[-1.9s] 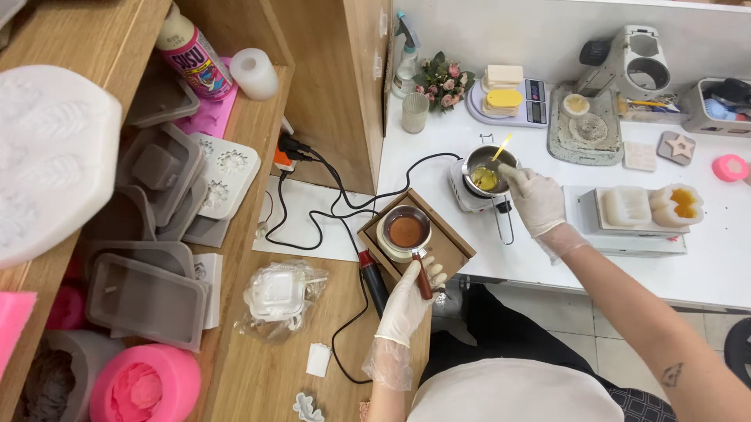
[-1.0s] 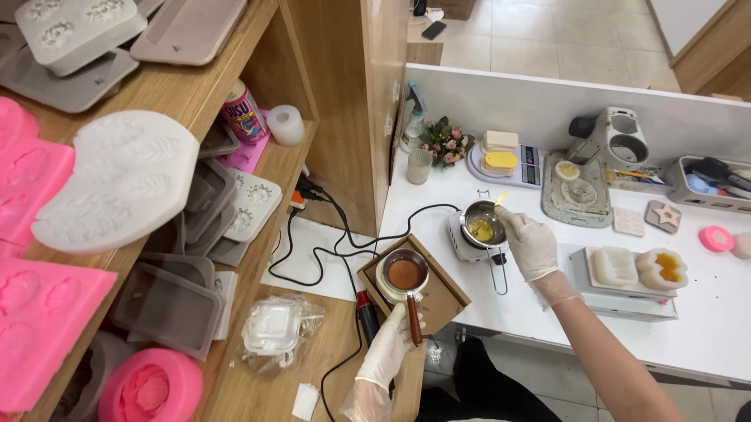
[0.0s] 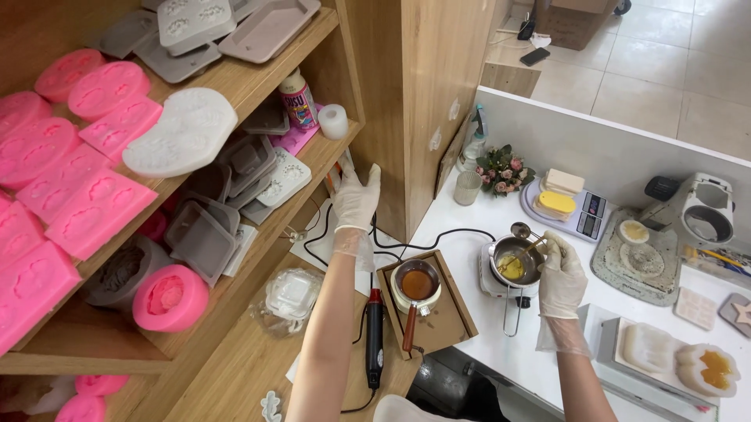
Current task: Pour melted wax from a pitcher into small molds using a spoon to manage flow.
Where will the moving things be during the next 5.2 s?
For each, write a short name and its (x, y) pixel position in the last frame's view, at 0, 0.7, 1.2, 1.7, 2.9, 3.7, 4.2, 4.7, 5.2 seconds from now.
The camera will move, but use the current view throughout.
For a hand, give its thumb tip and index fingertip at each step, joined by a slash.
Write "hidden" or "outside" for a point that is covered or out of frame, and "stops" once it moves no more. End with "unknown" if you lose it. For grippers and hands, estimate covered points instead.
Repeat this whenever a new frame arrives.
small saucepan with wooden handle: (415, 285) (415, 285) (415, 285) (415, 285) (423, 296) (497, 301) (637, 332) (658, 345) (669, 345)
steel measuring spoon with wire handle: (533, 237) (537, 252) (531, 244) (526, 243) (551, 275) (616, 291) (734, 336) (731, 347) (712, 354)
left hand: (376, 168)/(334, 153) (366, 179)/(321, 171) unknown
right hand: (550, 244)/(548, 234) (555, 255)/(551, 247) (558, 246)/(549, 243) (558, 244)/(542, 242) (583, 273)/(571, 273) (664, 286)/(640, 286) outside outside outside/(735, 352)

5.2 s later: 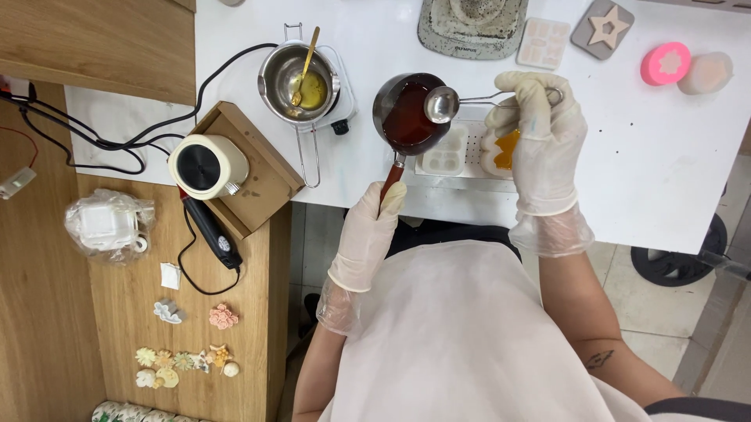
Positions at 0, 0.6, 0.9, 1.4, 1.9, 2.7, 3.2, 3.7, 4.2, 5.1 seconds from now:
steel measuring spoon with wire handle: (476, 101) (458, 102) (459, 107) (473, 101) (488, 95) (510, 92) (507, 98) (496, 98) (488, 100) (489, 106)
right hand: (528, 80)/(507, 86) (491, 89)/(477, 90) (492, 91)/(476, 94) (514, 97)/(500, 96) (545, 96)/(523, 97) (579, 92)/(556, 93) (586, 106)/(565, 104) (572, 102)/(554, 103) (554, 97)/(533, 93) (542, 107)/(526, 104)

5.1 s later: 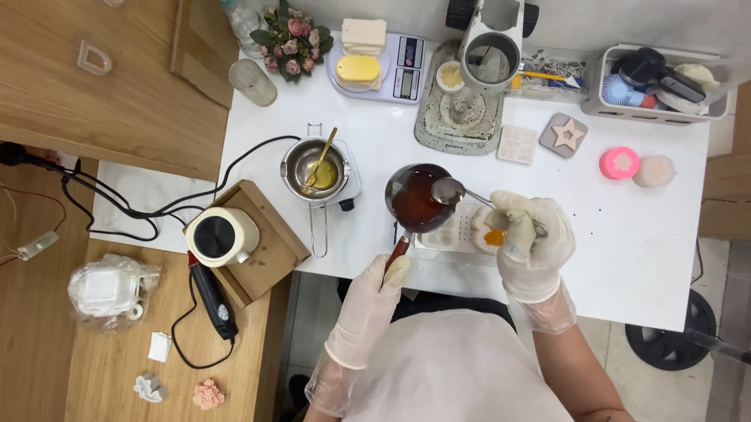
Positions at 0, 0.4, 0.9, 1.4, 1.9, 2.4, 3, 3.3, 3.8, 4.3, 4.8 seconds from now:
small saucepan with wooden handle: (420, 199) (419, 200) (417, 202) (431, 195) (426, 194) (428, 190) (417, 186) (396, 196) (335, 201) (241, 235) (184, 258)
steel measuring spoon with wire handle: (476, 198) (472, 195) (468, 196) (487, 194) (491, 185) (487, 190) (477, 180) (452, 173) (345, 204) (251, 232) (237, 217)
left hand: (407, 265)/(405, 277) (406, 267)/(404, 273) (407, 267)/(402, 267) (416, 259)/(412, 253) (412, 258)/(406, 256) (414, 255)/(409, 254) (412, 253)/(406, 254) (391, 261)/(391, 258) (330, 282)/(337, 265) (244, 301)/(259, 288) (196, 317)/(206, 333)
right hand: (519, 201)/(506, 198) (515, 198)/(503, 195) (516, 196)/(499, 190) (543, 197)/(522, 191) (545, 191)/(516, 185) (544, 189)/(519, 191) (532, 187)/(504, 189) (506, 159)/(487, 159) (379, 185)/(372, 184) (272, 218)/(272, 212) (255, 203)/(256, 202)

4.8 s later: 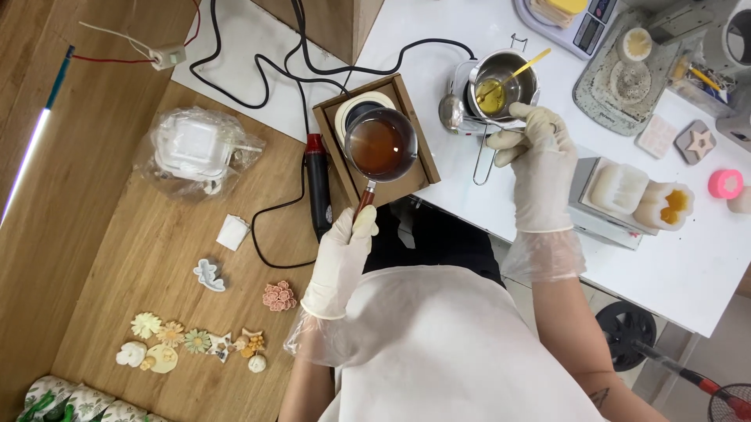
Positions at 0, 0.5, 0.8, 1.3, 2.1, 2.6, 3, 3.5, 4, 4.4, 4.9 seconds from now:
small saucepan with wooden handle: (380, 145) (360, 139) (348, 138) (338, 137) (317, 133) (311, 135) (315, 134) (340, 132) (431, 139) (521, 154) (604, 174)
steel measuring spoon with wire handle: (481, 121) (382, 140) (369, 147) (356, 145) (340, 140) (333, 143) (337, 142) (360, 140) (449, 152) (548, 160) (689, 174)
left hand: (371, 212)/(373, 233) (355, 207)/(359, 230) (346, 205)/(353, 221) (339, 206)/(347, 222) (321, 203)/(331, 223) (316, 204)/(327, 222) (319, 205)/(329, 223) (338, 202)/(346, 222) (406, 209)/(405, 219) (488, 215)/(482, 229) (579, 232)/(561, 247)
right hand: (540, 110)/(515, 112) (428, 126)/(410, 130) (407, 135)/(397, 122) (391, 138)/(385, 121) (390, 141)/(367, 156) (394, 139)/(378, 148) (399, 144)/(375, 157) (409, 177)/(393, 192) (468, 175)/(481, 140) (573, 170)/(569, 156) (684, 205)/(708, 191)

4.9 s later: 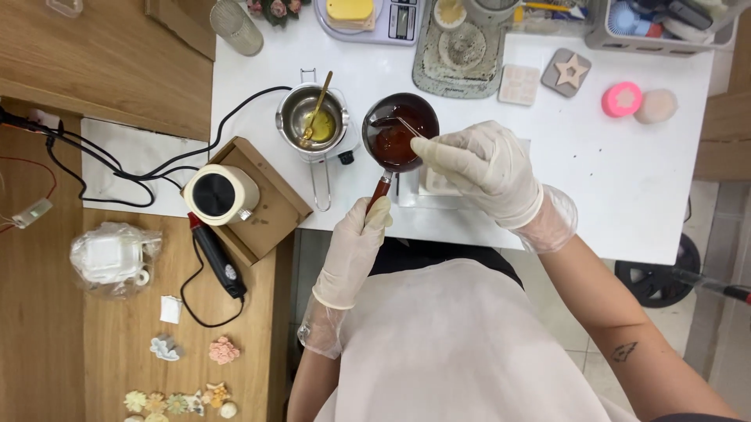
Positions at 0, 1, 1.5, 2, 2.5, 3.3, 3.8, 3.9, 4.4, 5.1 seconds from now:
small saucepan with wooden handle: (399, 134) (434, 128) (408, 119) (433, 120) (426, 135) (424, 113) (435, 122) (443, 128) (452, 140) (436, 129)
steel measuring spoon with wire handle: (406, 125) (471, 109) (444, 107) (463, 124) (501, 141) (472, 111) (525, 121) (534, 125) (499, 137) (506, 122)
left hand: (388, 205)/(389, 221) (408, 194)/(402, 202) (366, 176)/(365, 181) (387, 180)/(385, 185) (391, 196)/(388, 212) (387, 171)/(379, 183) (399, 183)/(388, 198) (406, 188)/(396, 205) (420, 200)/(412, 219) (404, 189)/(400, 202)
right hand: (429, 154)/(422, 138) (501, 131)/(499, 119) (478, 123)/(474, 111) (500, 137)/(496, 124) (558, 143)/(549, 128) (519, 116)/(508, 109) (581, 132)/(570, 123) (597, 136)/(587, 128) (531, 137)/(526, 123) (533, 124)/(529, 115)

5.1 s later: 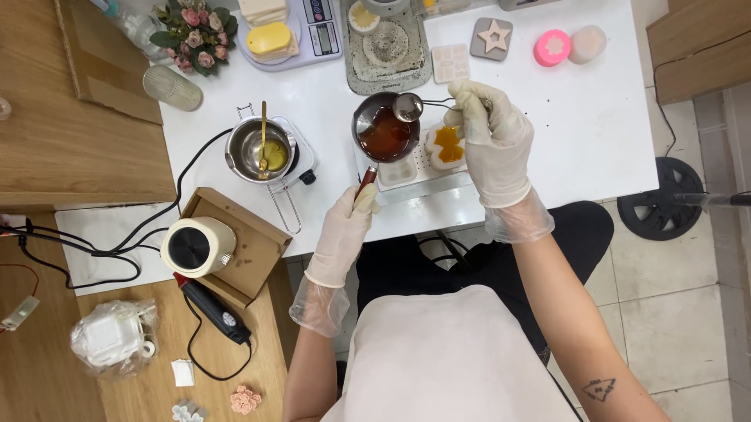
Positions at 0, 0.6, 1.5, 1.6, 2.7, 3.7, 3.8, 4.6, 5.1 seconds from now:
small saucepan with wooden handle: (386, 129) (392, 133) (392, 132) (389, 132) (389, 132) (374, 137) (370, 133) (359, 130) (363, 140)
steel measuring spoon with wire handle: (437, 103) (429, 112) (431, 116) (425, 121) (414, 134) (419, 131) (422, 135) (428, 143) (420, 153)
right hand: (461, 98)/(455, 91) (462, 113)/(456, 107) (467, 113)/(462, 110) (459, 114)/(453, 110) (445, 108)/(437, 110) (455, 106)/(445, 110) (459, 109)/(449, 115) (456, 126)/(445, 129) (438, 161)/(436, 157)

